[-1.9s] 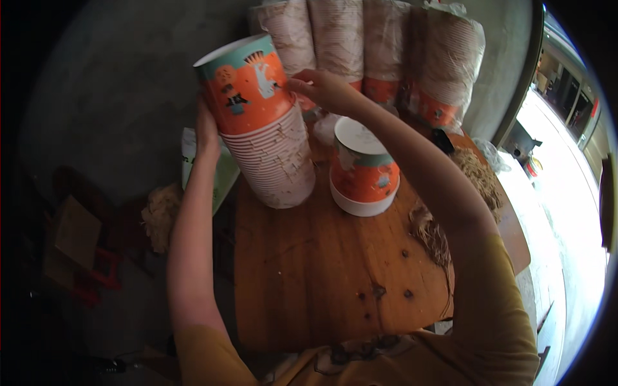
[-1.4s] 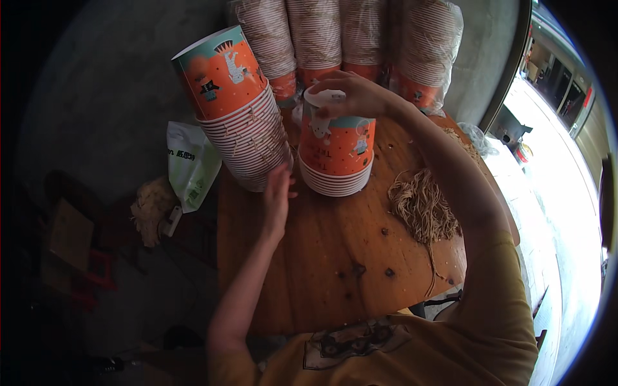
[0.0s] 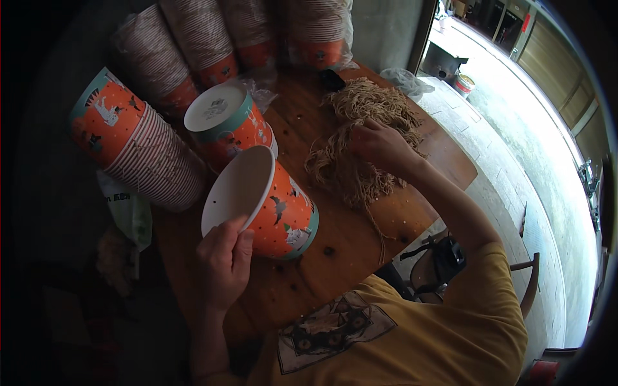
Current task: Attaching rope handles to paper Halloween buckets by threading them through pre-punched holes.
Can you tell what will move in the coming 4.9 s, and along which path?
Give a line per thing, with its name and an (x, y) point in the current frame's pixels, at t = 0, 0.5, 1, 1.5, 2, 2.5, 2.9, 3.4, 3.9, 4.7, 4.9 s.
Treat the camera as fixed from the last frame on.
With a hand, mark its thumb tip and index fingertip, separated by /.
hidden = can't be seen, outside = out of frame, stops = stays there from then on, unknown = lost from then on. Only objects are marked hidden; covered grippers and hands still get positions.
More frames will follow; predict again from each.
orange Halloween paper bucket: (261, 205) (261, 202) (260, 198) (260, 199) (260, 199) (255, 196) (239, 203) (258, 226) (254, 203) (249, 207) (246, 212)
strand of tan twine: hidden hidden hidden hidden hidden (332, 96) (268, 126) (245, 183) (264, 191) (255, 228) (261, 227)
left hand: (248, 232)/(247, 220) (255, 228)/(253, 217) (255, 223)/(252, 210) (250, 222)/(252, 211) (250, 222)/(250, 211) (236, 220)/(236, 194) (224, 216)/(220, 179) (264, 217)/(258, 207) (251, 208)/(252, 216) (250, 243)/(246, 249) (239, 239)/(221, 212)
right hand: (361, 148)/(357, 144) (357, 134)/(356, 129) (354, 111)/(354, 108) (357, 115)/(358, 111) (360, 118)/(355, 116) (327, 54)/(320, 70) (272, 97)/(263, 98) (235, 136)/(219, 142) (275, 196)/(261, 169) (269, 232)/(272, 225) (271, 214)/(272, 205)

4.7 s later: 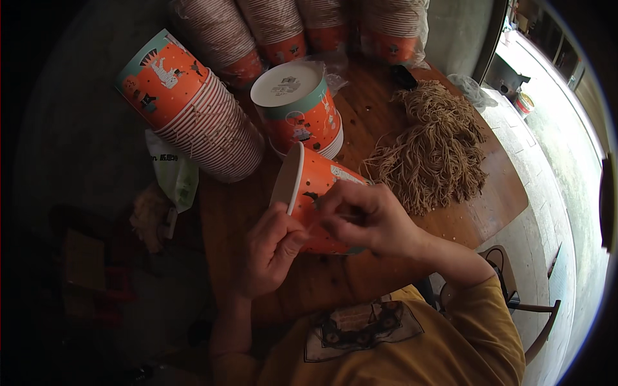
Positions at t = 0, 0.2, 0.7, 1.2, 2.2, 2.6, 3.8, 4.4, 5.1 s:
orange Halloween paper bucket: (313, 196) (312, 202) (311, 198) (310, 195) (318, 213) (319, 211) (327, 207) (330, 206) (324, 205)
strand of tan twine: (315, 218) (321, 219) (317, 221) (313, 219) (382, 199) (366, 220) (379, 199) (380, 199) (372, 224)
left hand: (306, 233)/(300, 238) (297, 227)/(283, 196) (299, 237)/(284, 186) (305, 232)/(296, 188) (358, 242)/(364, 232) (357, 210)/(361, 211) (376, 217)/(380, 218) (372, 215)/(380, 212) (369, 227)/(370, 207)
right hand: (328, 225)/(333, 218) (334, 207)/(338, 198) (329, 218)/(332, 211) (330, 215)/(328, 211) (374, 245)/(376, 242) (382, 259)/(380, 249) (389, 199)/(394, 186) (383, 235)/(384, 223) (387, 230)/(389, 220)

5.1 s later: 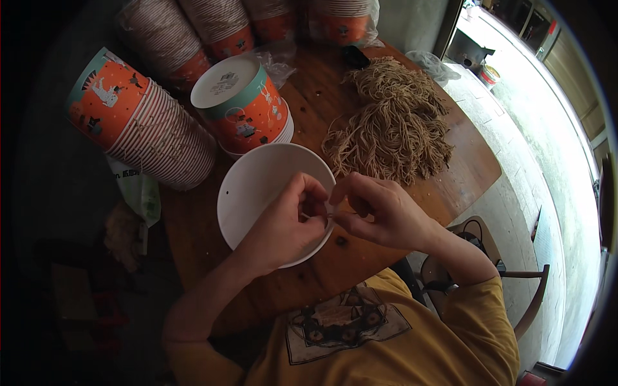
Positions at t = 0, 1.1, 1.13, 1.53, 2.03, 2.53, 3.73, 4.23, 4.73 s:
strand of tan twine: (327, 214) (331, 206) (331, 206) (330, 208) (329, 212) (331, 210) (335, 205) (345, 202) (349, 207)
left hand: (325, 218)/(324, 196) (325, 209)/(321, 202) (325, 209)/(321, 202) (317, 206)/(315, 193) (325, 211)/(324, 204) (324, 210)/(321, 202) (331, 205)/(322, 177) (337, 214)/(334, 188) (346, 227)/(336, 198)
right hand: (344, 219)/(345, 208) (340, 214)/(347, 207) (340, 215)/(347, 207) (342, 214)/(349, 206) (340, 216)/(350, 210) (340, 215)/(348, 209) (346, 210)/(349, 202) (351, 195)/(354, 191) (360, 187)/(354, 179)

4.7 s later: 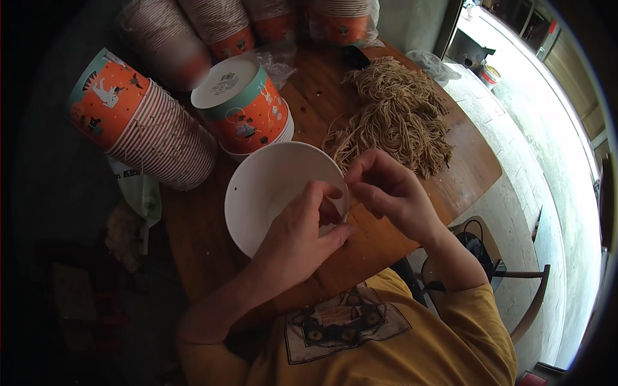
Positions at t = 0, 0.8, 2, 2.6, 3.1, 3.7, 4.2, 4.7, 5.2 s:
orange Halloween paper bucket: (286, 200) (259, 200) (220, 205) (230, 210) (226, 207) (225, 213) (227, 216) (228, 217) (233, 216)
strand of tan twine: (348, 207) (318, 244) (217, 208) (233, 193) (236, 192) (237, 193) (233, 198) (237, 200) (248, 200)
left hand: (345, 227)/(335, 198) (302, 243)/(313, 213) (271, 223)/(260, 199) (222, 249)/(231, 190) (245, 235)/(247, 215) (235, 232)/(222, 212) (240, 244)/(229, 207) (246, 246)/(233, 207) (252, 235)/(251, 205)
right hand: (359, 186)/(353, 179) (350, 262)/(339, 268) (418, 115)/(400, 131) (279, 218)/(268, 206) (263, 227)/(265, 201) (274, 217)/(275, 208) (262, 224)/(263, 213) (265, 225)/(271, 217) (279, 223)/(284, 216)

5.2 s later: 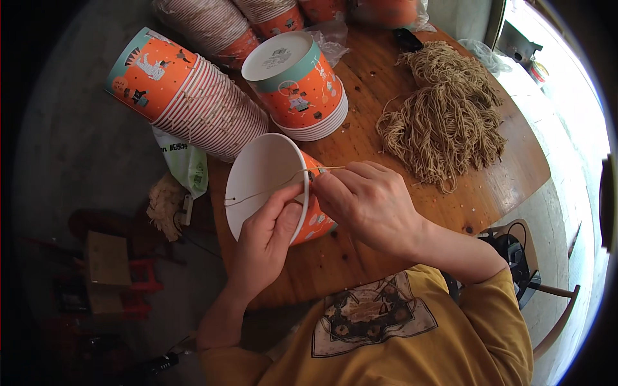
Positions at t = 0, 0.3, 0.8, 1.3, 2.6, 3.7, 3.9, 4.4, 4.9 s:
orange Halloween paper bucket: (281, 189) (286, 202) (291, 196) (297, 194) (293, 194) (307, 194) (308, 194) (298, 182) (293, 184)
strand of tan twine: (297, 173) (332, 163) (347, 162) (348, 154) (353, 171) (355, 163) (350, 163) (324, 154) (310, 145)
left hand: (299, 210)/(300, 179) (330, 187)/(328, 188) (321, 182)/(319, 188) (337, 193)/(344, 168) (344, 178)/(350, 189) (341, 177)/(338, 175) (328, 196)/(314, 187) (319, 218)/(315, 178) (307, 219)/(307, 179)
right hand: (328, 199)/(334, 193) (348, 193)/(352, 184) (381, 185)/(380, 178) (377, 186)/(378, 177) (378, 165)/(381, 160) (370, 184)/(375, 184) (374, 184)/(378, 185) (354, 199)/(361, 193) (330, 199)/(340, 193)

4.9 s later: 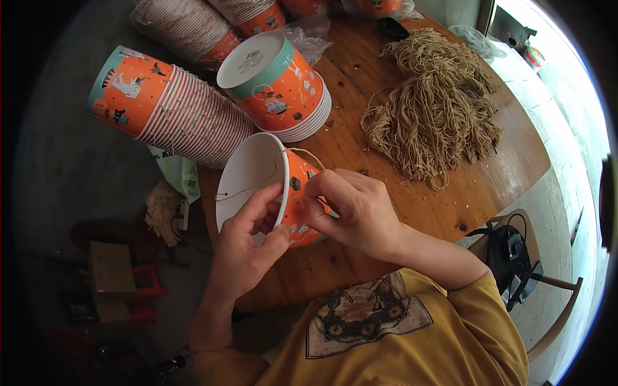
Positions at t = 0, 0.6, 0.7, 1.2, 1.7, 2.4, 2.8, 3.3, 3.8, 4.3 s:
orange Halloween paper bucket: (272, 191) (273, 191) (274, 191) (278, 201) (281, 200) (284, 197) (281, 196) (298, 189) (300, 192) (310, 190)
strand of tan twine: (286, 151) (287, 148) (287, 148) (310, 155) (315, 180) (317, 162) (323, 158) (282, 176) (353, 157) (375, 179)
left hand: (288, 226)/(287, 185) (294, 227)/(292, 184) (295, 225)/(296, 184) (315, 199)/(317, 197) (297, 187)/(296, 190) (338, 187)/(338, 183) (325, 170)/(328, 171) (354, 172)/(359, 174) (362, 178)/(374, 182) (369, 168)/(381, 169)
right hand: (310, 204)/(319, 199) (310, 202)/(317, 196) (311, 203)/(318, 197) (334, 204)/(341, 195) (349, 179)/(344, 166) (332, 162)/(330, 161) (346, 160)/(345, 152) (347, 170)/(333, 158) (353, 133)/(347, 124) (368, 206)/(381, 196)

